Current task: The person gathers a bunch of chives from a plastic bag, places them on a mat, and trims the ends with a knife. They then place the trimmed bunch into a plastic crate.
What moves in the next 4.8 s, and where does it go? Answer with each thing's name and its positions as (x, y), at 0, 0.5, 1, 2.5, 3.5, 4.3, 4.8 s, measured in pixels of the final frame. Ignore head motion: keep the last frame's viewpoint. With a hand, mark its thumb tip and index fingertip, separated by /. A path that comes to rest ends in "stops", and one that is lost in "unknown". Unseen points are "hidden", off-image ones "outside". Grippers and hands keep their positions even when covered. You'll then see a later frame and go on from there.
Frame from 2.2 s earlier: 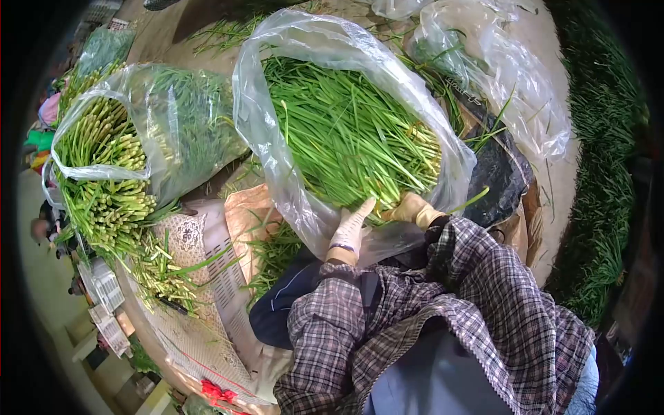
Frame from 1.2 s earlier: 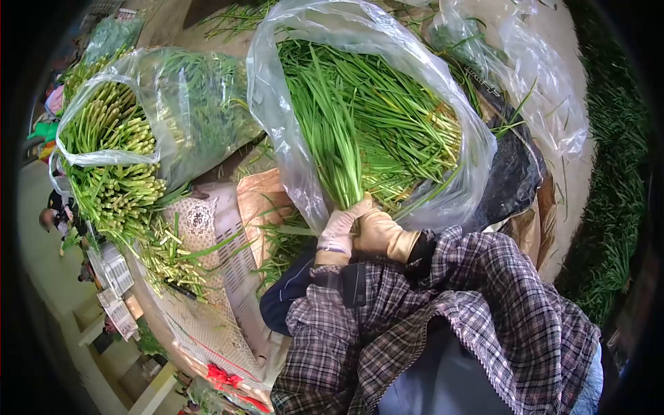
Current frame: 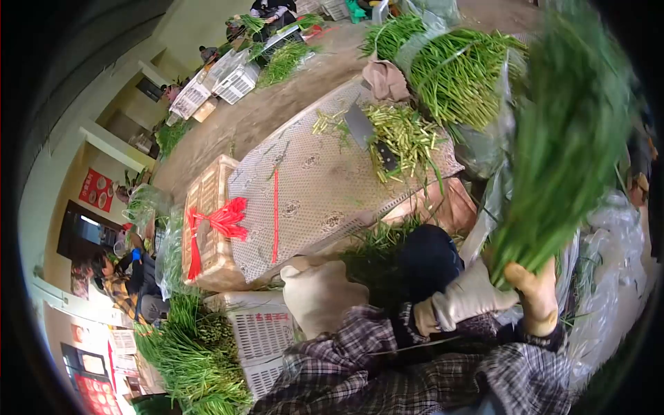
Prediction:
bunch of green chives: (555, 156) (284, 196) (279, 188) (284, 198) (283, 200) stops
cleaver with black handle: (365, 133) (365, 133) (361, 130) (356, 167) (344, 171) (342, 174) (357, 160)
left hand: (516, 295)/(520, 259) (352, 197)/(362, 198) (335, 206)/(310, 154) (332, 208)/(318, 161) (328, 196)/(317, 177) (329, 197)/(317, 175) (330, 200)/(313, 159)
right hand: (510, 270)/(514, 228) (332, 197)/(330, 163) (371, 153)/(387, 140) (370, 194)/(370, 177) (358, 207)/(364, 192) (361, 204)/(365, 196) (369, 182)/(376, 177)

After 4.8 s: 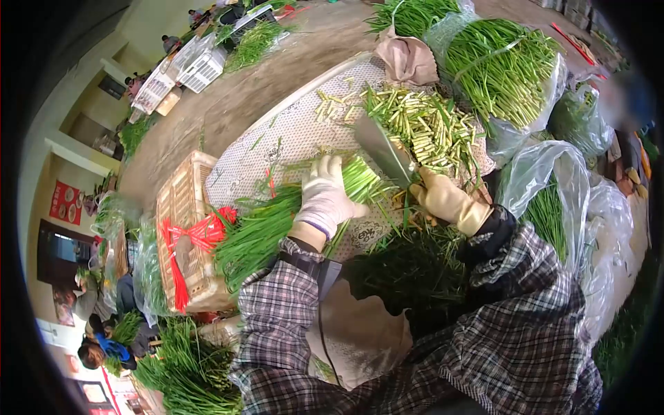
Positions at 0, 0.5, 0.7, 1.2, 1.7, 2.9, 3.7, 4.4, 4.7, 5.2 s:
bunch of green chives: (290, 211) (269, 243) (207, 272) (172, 375) (200, 379) (219, 413) outside stops
cleaver with black handle: (388, 156) (393, 154) (392, 154) (393, 156) (387, 178) (387, 178) (405, 163) (463, 121) (440, 125) (403, 110)
red tie strip: (272, 185) (272, 185) (285, 245) (271, 270) (293, 278) (242, 225) stops
pile of cut chive ends: (425, 127) (425, 127) (425, 127) (425, 127) (425, 127) (425, 127) (425, 127) (412, 136) (409, 169) (398, 168)
left hand: (359, 208)/(332, 154) (339, 200)/(311, 176) (243, 189)/(201, 153) (107, 366)/(99, 342) (140, 398)/(131, 367) (200, 403)/(162, 387) (327, 234)/(297, 203) (413, 186)/(400, 161) (356, 183)/(352, 169) (316, 113)/(300, 111)
right hand: (413, 186)/(416, 177) (424, 191)/(423, 175) (424, 188)/(424, 169) (422, 189)/(421, 173) (306, 295)/(280, 286) (396, 291)/(380, 272) (448, 202)/(447, 175) (492, 157)/(486, 144) (487, 165)/(478, 147) (449, 135)/(440, 128)

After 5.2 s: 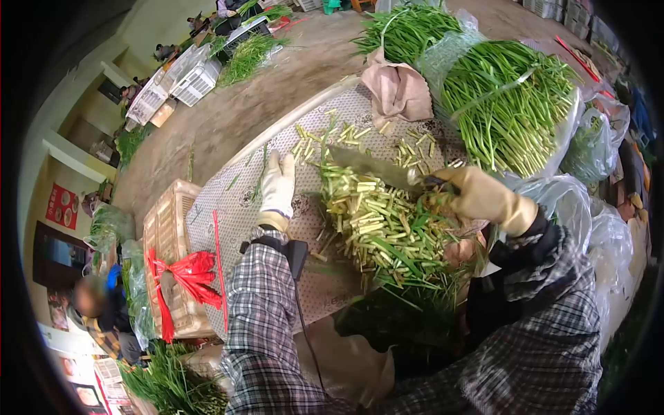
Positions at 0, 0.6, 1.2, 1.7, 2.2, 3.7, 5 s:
cleaver with black handle: (382, 170) (389, 188) (438, 154) (429, 159) (387, 231) (414, 166) (424, 165)
pile of cut chive ends: (382, 218) (382, 231) (466, 276) stops
clear plastic bag of chives: (550, 207) (550, 207) (550, 207) (550, 207) (550, 207) (550, 207) (537, 271)
left hand: (290, 157)/(275, 151) (335, 196)/(336, 188) (310, 272)/(300, 254) (349, 314)/(340, 289) (281, 286)/(276, 269) (361, 349)/(360, 327) (519, 327)/(520, 312)
right hand: (437, 200)/(428, 188) (434, 210)/(420, 195) (468, 184)/(469, 176) (476, 191)/(465, 167) (440, 272)/(432, 260) (446, 194)/(443, 199) (543, 339)/(541, 340)

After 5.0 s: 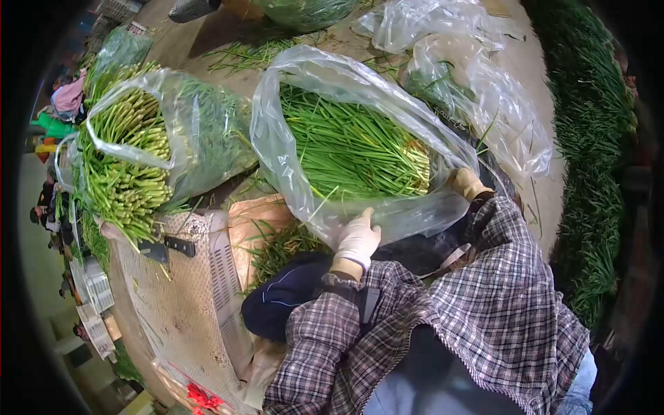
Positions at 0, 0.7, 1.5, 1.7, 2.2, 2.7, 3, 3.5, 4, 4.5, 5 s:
bunch of green chives: (353, 161) (348, 166) (352, 173) (352, 178) (344, 172) (354, 182) (340, 222) (141, 392) (188, 369) (177, 374) (177, 349)
clear plastic bag of chives: (361, 145) (255, 213) stops
left hand: (378, 228)/(367, 210) (382, 199)/(382, 196) (367, 201)/(376, 202) (363, 203)/(370, 202) (357, 201)/(365, 201) (393, 228)/(404, 229) (406, 254)/(411, 239) outside (187, 360)/(191, 333) (191, 377)/(152, 364) (189, 347)/(157, 330)
right hand: (448, 184)/(448, 185) (400, 189)/(411, 159) (391, 181)/(399, 183) (382, 203)/(385, 204) (367, 197)/(362, 201) (405, 225)/(390, 235) (415, 243)/(386, 256) outside/(197, 401) (204, 363)/(170, 332) (175, 327)/(159, 324) (178, 257)/(164, 239)

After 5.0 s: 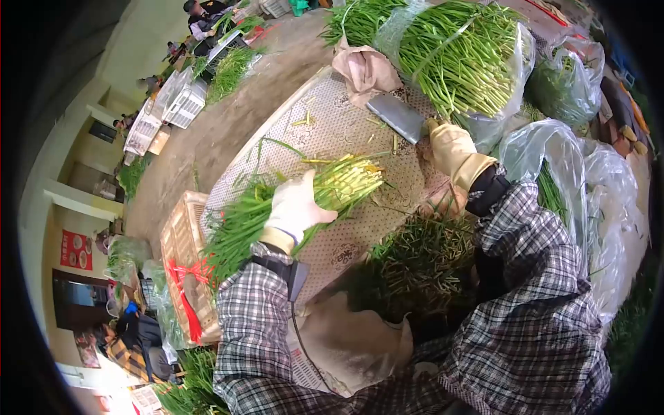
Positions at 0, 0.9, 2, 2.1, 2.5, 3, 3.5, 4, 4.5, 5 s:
bunch of green chives: (290, 207) (290, 220) (287, 226) (286, 222) (289, 222) (290, 213) (298, 214) (305, 217) (299, 203) (292, 217)
cleaver with black handle: (400, 119) (407, 136) (377, 160) (378, 160) (378, 158) (385, 161) (395, 151) (398, 152) (402, 149) (362, 165)
left hand: (332, 217)/(309, 171) (319, 224)/(298, 173) (334, 221)/(329, 206) (334, 217)/(329, 207) (350, 245)/(316, 185) (321, 222)/(294, 175) (345, 202)/(328, 176) (374, 218)/(337, 163) (327, 209)/(314, 160) (342, 209)/(308, 175)
right hand: (430, 149)/(433, 127) (438, 174)/(434, 161) (415, 198)/(407, 172) (414, 198)/(407, 171) (412, 198)/(408, 172) (410, 199)/(410, 185) (418, 193)/(421, 175) (418, 195)/(422, 174) (421, 192)/(423, 177) (405, 213)/(408, 194)

